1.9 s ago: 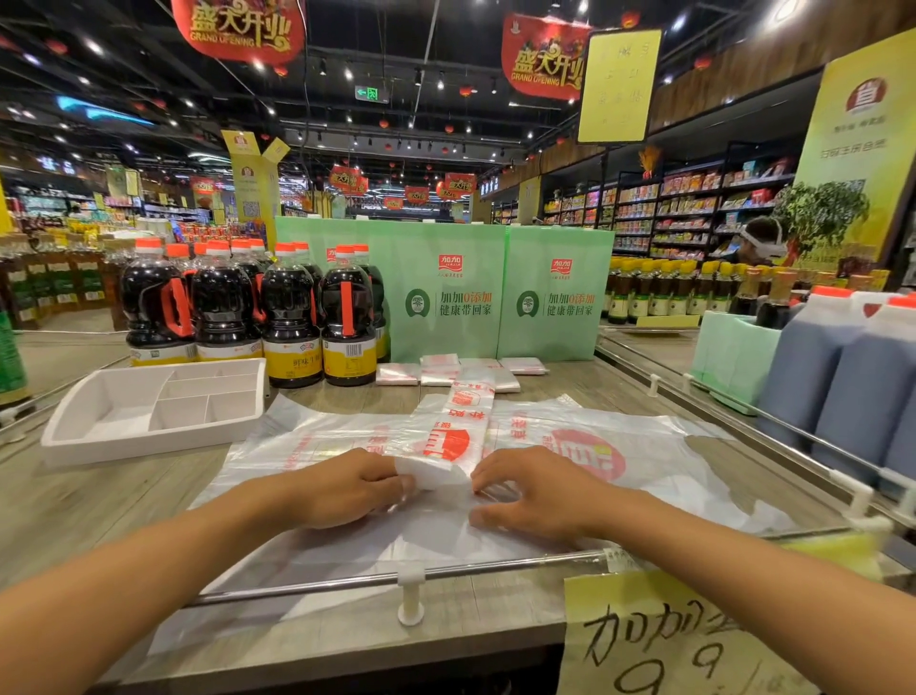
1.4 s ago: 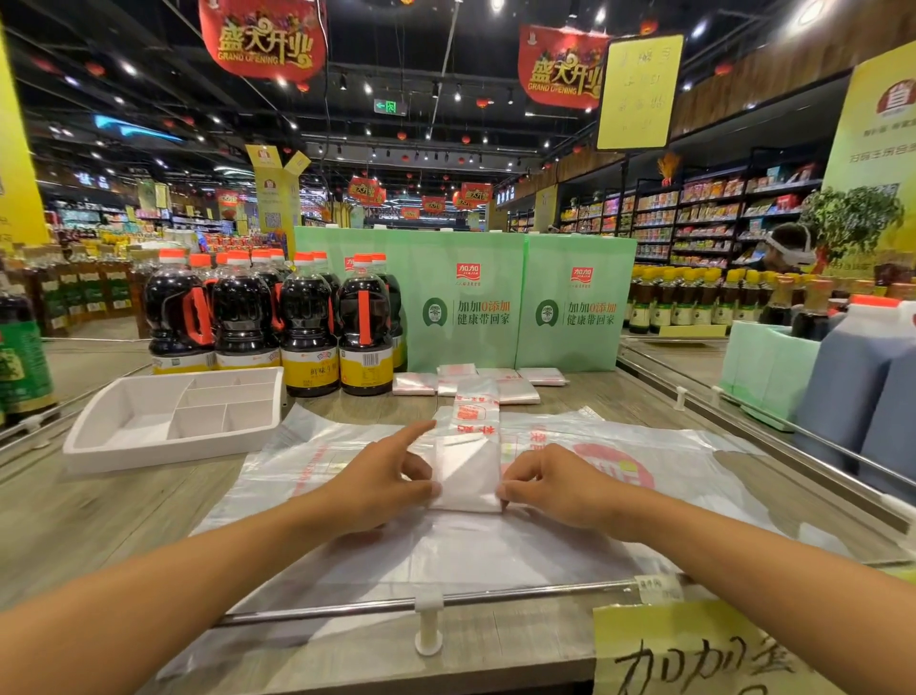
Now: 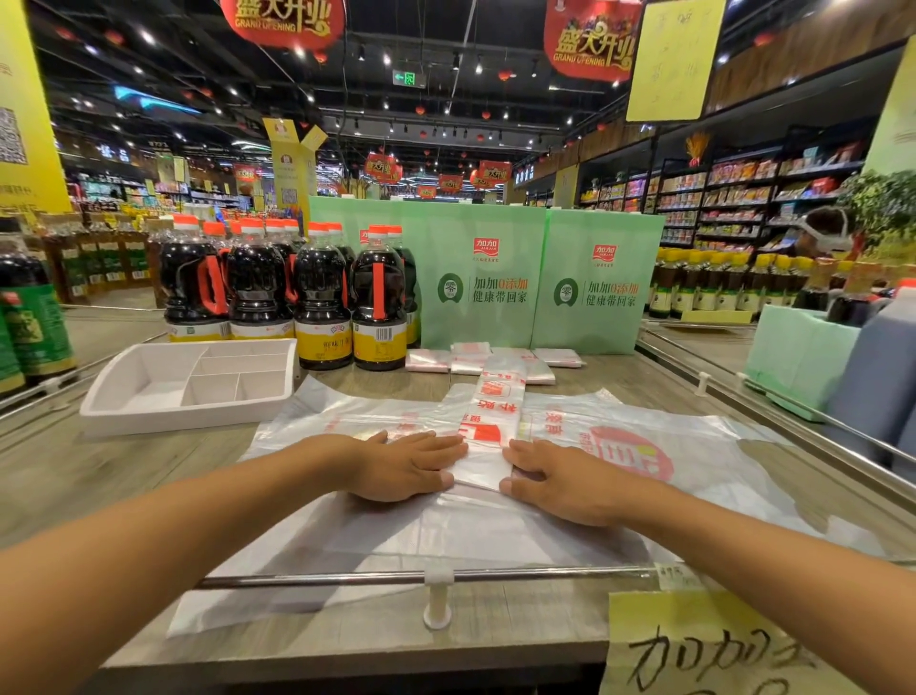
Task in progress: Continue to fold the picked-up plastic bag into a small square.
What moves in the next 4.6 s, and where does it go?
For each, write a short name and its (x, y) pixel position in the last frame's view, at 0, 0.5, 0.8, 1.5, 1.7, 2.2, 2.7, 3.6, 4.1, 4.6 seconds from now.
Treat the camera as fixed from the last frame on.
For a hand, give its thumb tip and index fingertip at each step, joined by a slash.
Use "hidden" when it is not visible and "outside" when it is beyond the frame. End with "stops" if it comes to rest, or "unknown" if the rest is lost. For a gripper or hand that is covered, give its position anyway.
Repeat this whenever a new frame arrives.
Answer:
white plastic bag with red print: (491, 427) (490, 426) (492, 424) (490, 440) (488, 442) (489, 441) (489, 440) (491, 445) (493, 449) (496, 454)
left hand: (453, 476)/(469, 446) (460, 460)/(465, 451) (469, 440)/(457, 453) (467, 453)/(481, 424) (469, 454)/(479, 432) (471, 467)/(481, 441) (467, 473)/(478, 441) (470, 452)/(478, 397) (473, 459)/(473, 427) (473, 473)/(480, 440)
right hand: (499, 480)/(500, 442) (499, 490)/(503, 447) (517, 461)/(515, 473) (515, 460)/(507, 417) (510, 459)/(504, 424) (517, 474)/(508, 439) (521, 479)/(505, 442) (522, 450)/(507, 401) (515, 464)/(504, 434) (513, 477)/(505, 442)

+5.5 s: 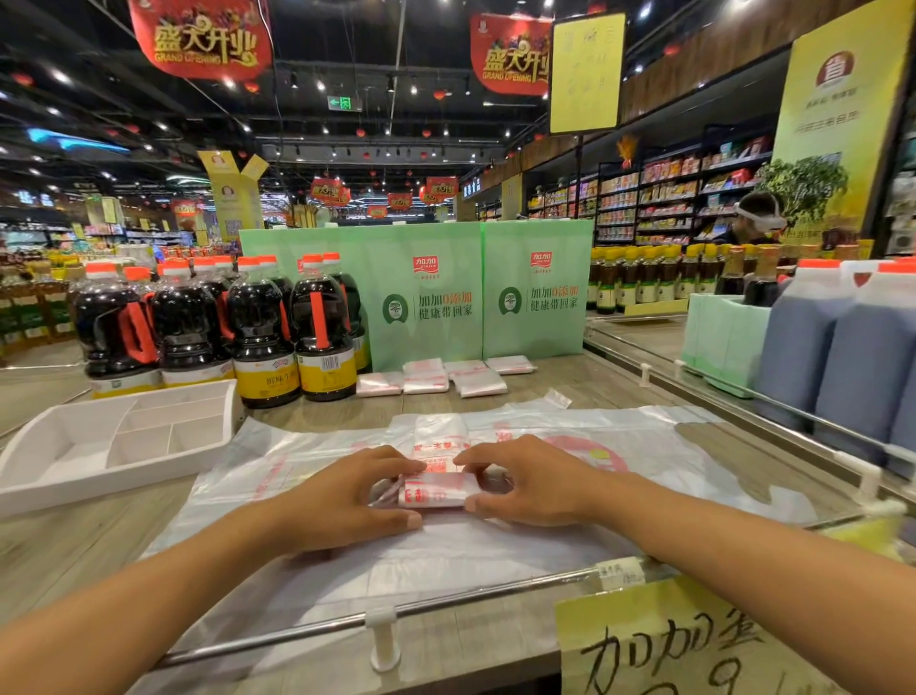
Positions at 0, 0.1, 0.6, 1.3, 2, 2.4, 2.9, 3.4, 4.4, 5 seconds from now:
left hand: (422, 514)/(430, 469) (425, 507)/(432, 481) (421, 477)/(429, 442) (435, 497)/(432, 462) (433, 513)/(434, 481) (428, 469)/(435, 433) (417, 455)/(434, 439) (430, 482)/(429, 432) (436, 477)/(434, 441) (436, 480)/(422, 440)
right hand: (465, 496)/(454, 454) (465, 481)/(454, 451) (472, 457)/(457, 429) (476, 481)/(461, 456) (482, 499)/(462, 459) (478, 468)/(464, 436) (476, 458)/(457, 422) (468, 479)/(469, 459) (471, 480)/(467, 445) (469, 480)/(469, 445)

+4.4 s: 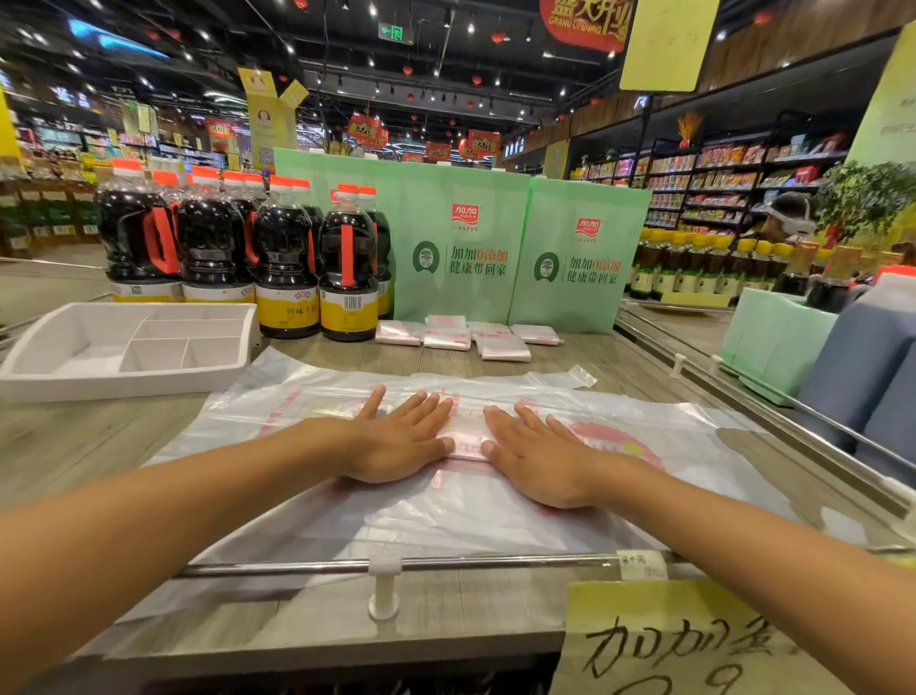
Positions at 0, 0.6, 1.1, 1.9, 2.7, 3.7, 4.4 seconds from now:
white plastic bag with red print: (467, 436) (464, 436) (462, 436) (451, 441) (519, 377) (539, 345) (550, 346)
left hand: (450, 434)/(452, 398) (450, 437)/(440, 395) (449, 433)/(443, 394) (449, 460)/(455, 405) (485, 402)/(488, 363) (513, 397)/(522, 374) (495, 343)/(497, 352)
right hand: (485, 443)/(485, 407) (484, 443)/(487, 408) (483, 442)/(480, 407) (470, 462)/(471, 442) (555, 382)/(538, 380) (563, 353)/(540, 345) (559, 339)/(550, 315)

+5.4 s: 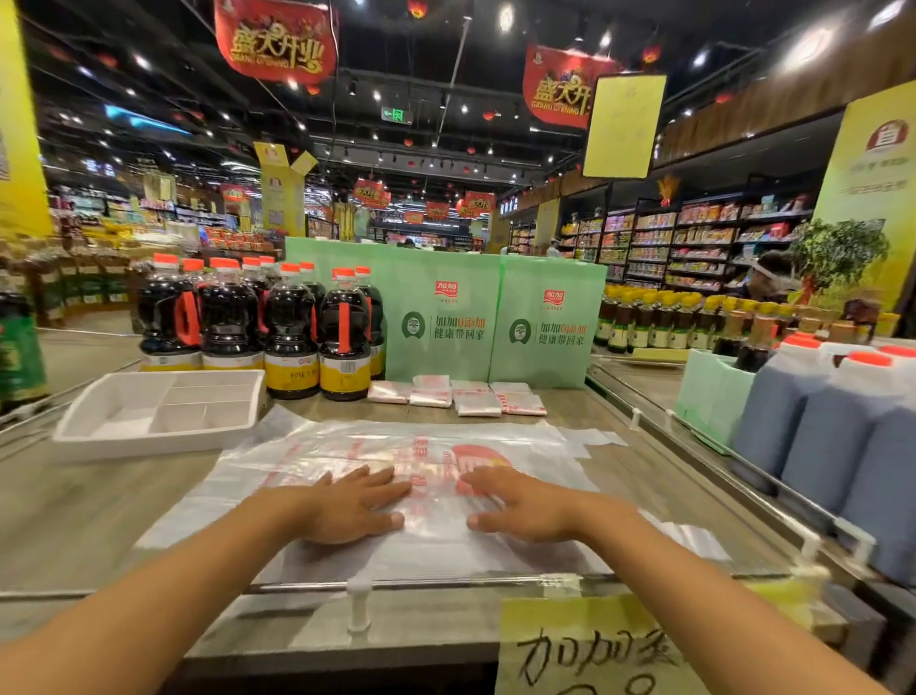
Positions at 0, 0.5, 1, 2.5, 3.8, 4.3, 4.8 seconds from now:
left hand: (401, 516)/(410, 478) (378, 503)/(388, 470) (394, 519)/(402, 481) (349, 469)/(360, 442) (408, 501)/(416, 472) (393, 503)/(400, 474) (370, 499)/(378, 471)
right hand: (468, 518)/(459, 471) (486, 511)/(487, 471) (473, 522)/(469, 478) (572, 495)/(564, 460) (455, 520)/(447, 465) (481, 513)/(482, 478) (500, 511)/(506, 475)

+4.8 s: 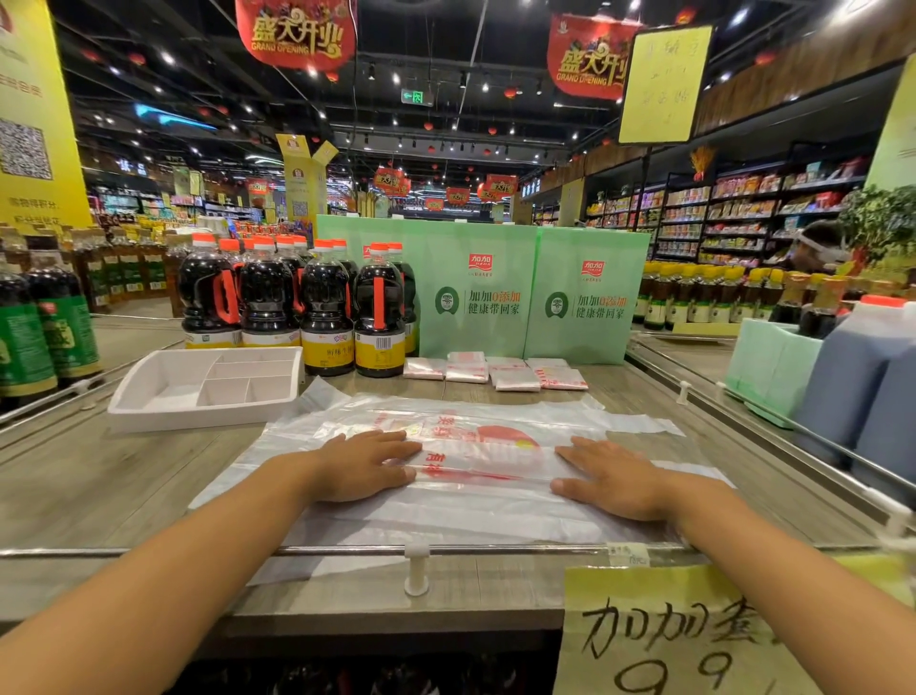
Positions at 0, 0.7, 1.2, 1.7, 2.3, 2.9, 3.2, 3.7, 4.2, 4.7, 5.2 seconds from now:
left hand: (416, 469)/(422, 443) (396, 428)/(390, 439) (404, 443)/(410, 426) (436, 469)/(442, 440) (417, 477)/(415, 439) (419, 468)/(413, 452) (417, 444)/(412, 451) (407, 426)/(424, 410) (416, 443)/(424, 413) (431, 464)/(442, 442) (409, 460)/(414, 435)
right hand: (551, 481)/(553, 447) (574, 429)/(577, 436) (529, 466)/(524, 446) (526, 470)/(516, 443) (546, 471)/(539, 442) (537, 466)/(533, 453) (544, 458)/(535, 439) (573, 436)/(560, 415) (543, 453)/(533, 427) (525, 466)/(517, 442) (568, 456)/(568, 434)

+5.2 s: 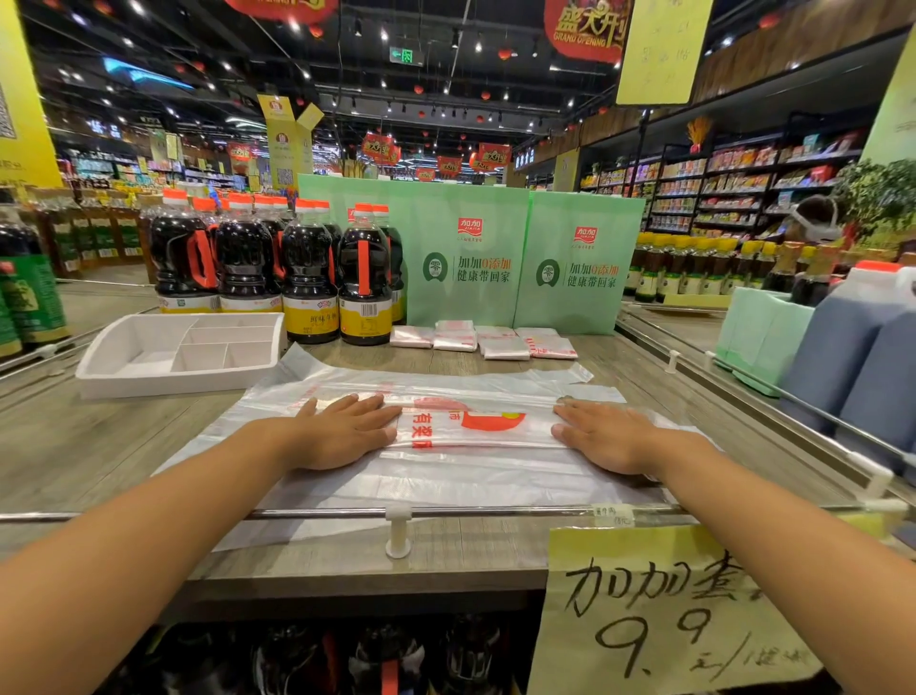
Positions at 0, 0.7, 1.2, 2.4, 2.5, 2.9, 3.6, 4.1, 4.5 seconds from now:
translucent plastic bag with round red logo: (452, 427) (457, 424) (453, 424) (417, 414) (415, 416) (409, 412) (389, 413) stops
left hand: (394, 426)/(399, 401) (432, 429)/(443, 408) (395, 431)/(396, 404) (527, 430)/(519, 415) (530, 431)/(522, 415) (497, 424)/(506, 405) (488, 431)/(481, 398) (503, 434)/(520, 392) (504, 439)/(521, 408)
right hand: (555, 423)/(556, 401) (503, 434)/(491, 405) (547, 436)/(547, 408) (641, 419)/(627, 418) (652, 411)/(636, 415) (628, 392)/(620, 397) (549, 421)/(538, 374) (544, 418)/(546, 420) (548, 423)/(549, 421)

